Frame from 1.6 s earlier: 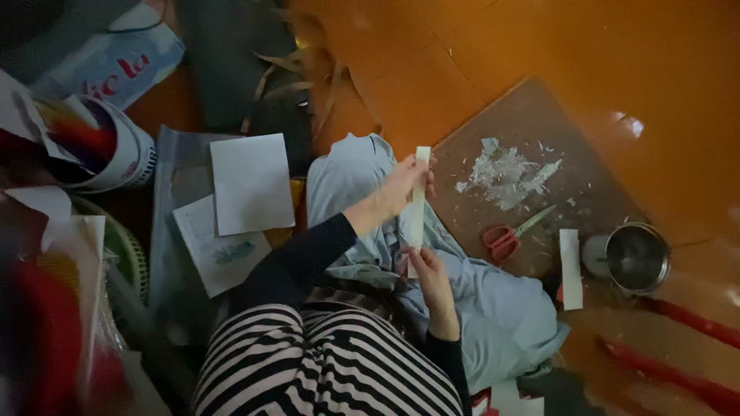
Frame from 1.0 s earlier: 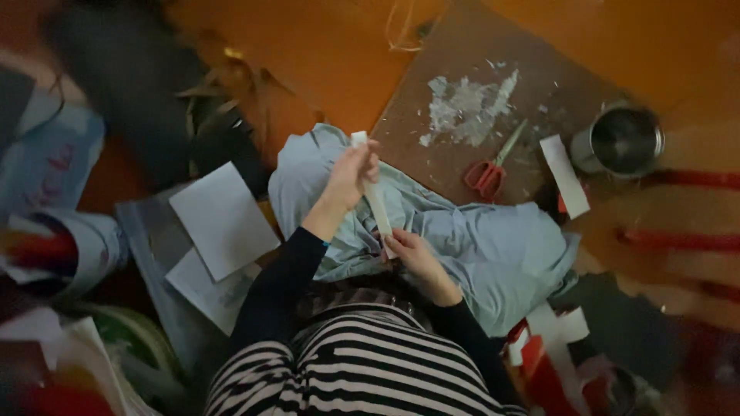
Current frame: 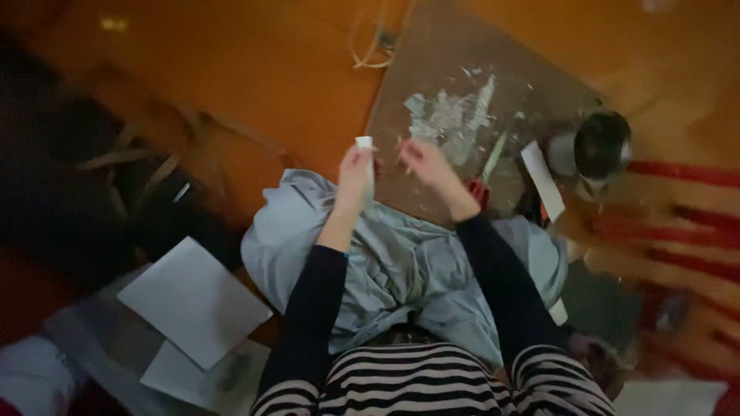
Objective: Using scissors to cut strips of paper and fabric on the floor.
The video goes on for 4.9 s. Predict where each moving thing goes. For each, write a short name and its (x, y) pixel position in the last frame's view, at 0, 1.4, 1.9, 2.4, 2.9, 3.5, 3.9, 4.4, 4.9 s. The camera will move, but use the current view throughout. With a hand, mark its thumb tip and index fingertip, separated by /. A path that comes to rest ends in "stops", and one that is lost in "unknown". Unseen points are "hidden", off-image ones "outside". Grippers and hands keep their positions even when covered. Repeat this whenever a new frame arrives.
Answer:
long white paper strip: (367, 171) (384, 150) (365, 161) (424, 195) (453, 255) (451, 271) (447, 282) (418, 287) (433, 290)
red-handled scissors: (483, 179) (483, 179) (483, 179) (491, 188) (498, 340) (497, 343) (502, 345) (495, 329) (501, 338)
left hand: (368, 150)/(375, 151) (349, 140)/(359, 139) (378, 151)/(375, 154) (431, 187)/(431, 192) (457, 255)/(466, 252) (463, 270)/(471, 256) (467, 271)/(475, 254) (460, 269)/(464, 255) (466, 283)/(474, 266)
right hand: (402, 154)/(401, 153) (185, 231)/(149, 215) (421, 178)/(422, 166) (482, 191)/(490, 180) (516, 384)/(472, 334) (504, 374)/(472, 334) (512, 373)/(475, 334) (509, 356)/(474, 321) (516, 369)/(480, 327)

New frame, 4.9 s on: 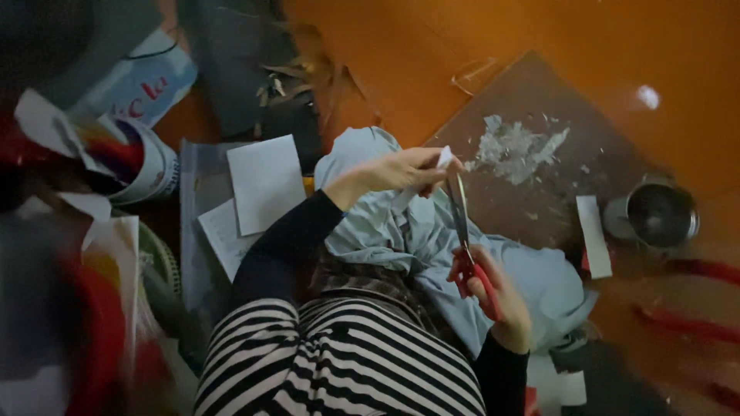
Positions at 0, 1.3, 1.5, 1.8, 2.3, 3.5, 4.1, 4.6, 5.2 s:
long white paper strip: (422, 181) (447, 184) (449, 189) (452, 192) (452, 200) (439, 76) (444, 109) (438, 115) (435, 113)
red-handled scissors: (468, 253) (471, 240) (469, 241) (465, 231) (490, 231) (442, 226) (436, 209) stops
left hand: (449, 177)/(463, 178) (447, 187)/(436, 201) (447, 189)/(434, 204) (451, 196)/(437, 208) (449, 206)/(441, 216) (438, 72)/(456, 83) (443, 106)/(456, 118) (440, 99)/(454, 111) (436, 90)/(448, 104)
right hand: (471, 279)/(456, 252) (497, 263)/(448, 242) (503, 257)/(449, 236) (504, 248)/(448, 232) (478, 240)/(470, 218) (427, 236)/(432, 213) (420, 223)/(430, 205) (419, 220)/(423, 214) (417, 221)/(423, 214)

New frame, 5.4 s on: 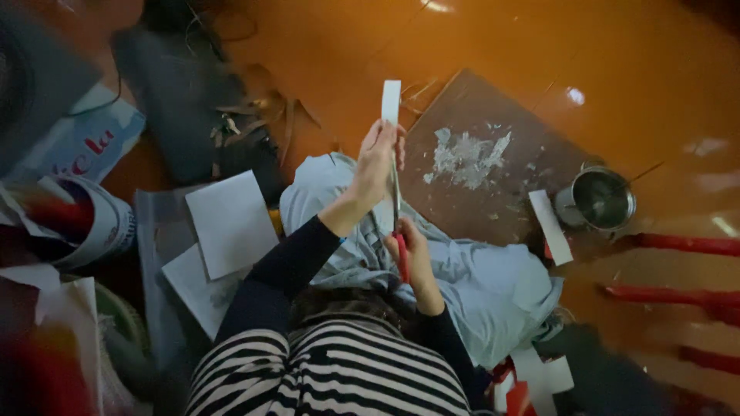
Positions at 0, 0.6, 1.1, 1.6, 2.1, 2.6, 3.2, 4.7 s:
long white paper strip: (390, 150) (396, 178) (399, 216) (403, 209) (406, 212) (412, 192) (403, 152) (394, 142)
red-handled scissors: (398, 225) (402, 230) (404, 228) (407, 225) (410, 225) (425, 219) (403, 229) (399, 230)
left hand: (389, 121)/(400, 132) (395, 130)/(407, 141) (396, 131)/(408, 144) (399, 147)/(396, 151) (409, 174)/(408, 175) (414, 196)/(415, 197) (398, 139)/(407, 154) (393, 124)/(406, 138)
right hand: (386, 235)/(395, 233) (388, 233)/(390, 221) (388, 231)/(392, 223) (391, 232)/(394, 220) (397, 228)/(397, 216) (414, 224)/(414, 218) (401, 238)/(391, 221) (384, 240)/(386, 224)

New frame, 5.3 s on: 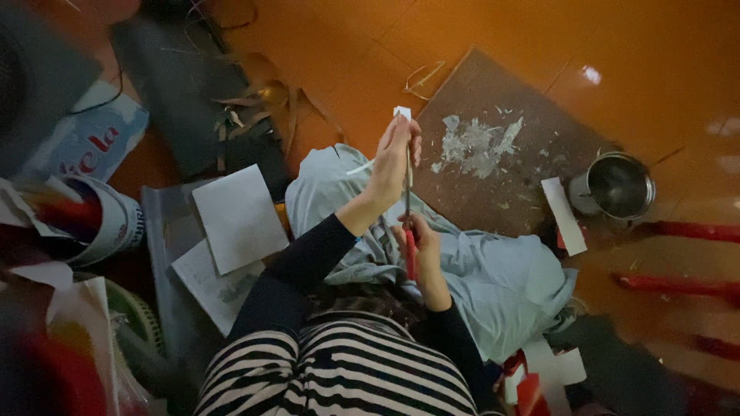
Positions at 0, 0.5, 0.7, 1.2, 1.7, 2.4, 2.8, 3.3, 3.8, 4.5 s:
long white paper strip: (402, 133) (410, 151) (404, 115) (402, 121) (401, 143) (413, 150) (422, 169) (426, 175) stops
red-handled scissors: (408, 222) (409, 218) (408, 221) (406, 221) (405, 228) (411, 222) (421, 214) (424, 219) (422, 219) (418, 218)
left hand: (400, 117)/(415, 130) (400, 117)/(418, 135) (398, 102)/(411, 120) (398, 105)/(407, 120) (395, 118)/(403, 135) (407, 132)/(405, 136) (418, 151)/(418, 154) (422, 159)/(421, 160) stops
right hand: (395, 228)/(399, 221) (392, 225)/(401, 217) (392, 230)/(401, 218) (391, 229)/(404, 219) (390, 229)/(402, 222) (399, 223)/(408, 227) (403, 218)/(407, 209) stops

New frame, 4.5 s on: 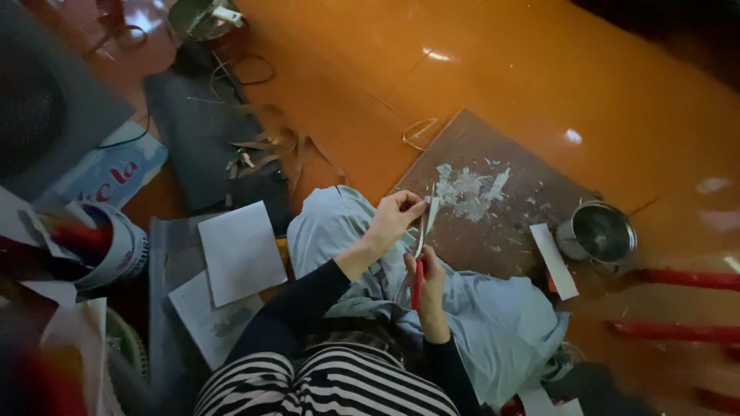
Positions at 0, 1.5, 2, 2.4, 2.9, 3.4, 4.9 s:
long white paper strip: (427, 220) (397, 203) (428, 211) (454, 225) (425, 176) (377, 144) (366, 142)
red-handled scissors: (420, 254) (507, 244) stops
left hand: (424, 202)/(423, 207) (409, 200)/(408, 204) (422, 231)/(424, 232) (422, 237)/(426, 240) (422, 190)/(424, 193) (362, 179)/(362, 179) (294, 128)/(283, 127)
right hand: (406, 255)/(412, 255) (468, 246)/(478, 237) (448, 219)/(450, 217) (501, 234)/(503, 232) (457, 242)/(461, 238) stops

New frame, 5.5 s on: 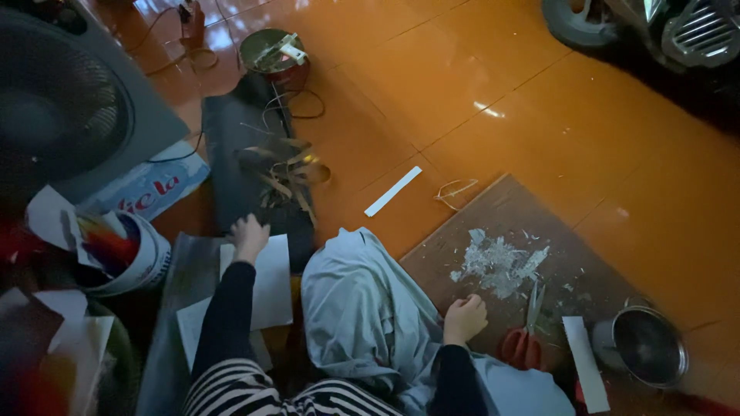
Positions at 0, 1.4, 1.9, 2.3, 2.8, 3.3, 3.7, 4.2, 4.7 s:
stack of white paper sheets with plastic sleeve: (254, 289) (261, 282) (230, 276) (208, 318) (198, 320) stops
left hand: (269, 226)/(253, 218) (232, 279)/(221, 277) (214, 272)/(208, 267) (184, 294)/(175, 292) (280, 231)/(278, 233) (378, 236)/(372, 240) stops
right hand: (465, 298)/(469, 298) (478, 283)/(483, 278) (472, 280)/(475, 276) (463, 288)/(470, 285) (458, 294)/(466, 288) (456, 295)/(463, 291) stops

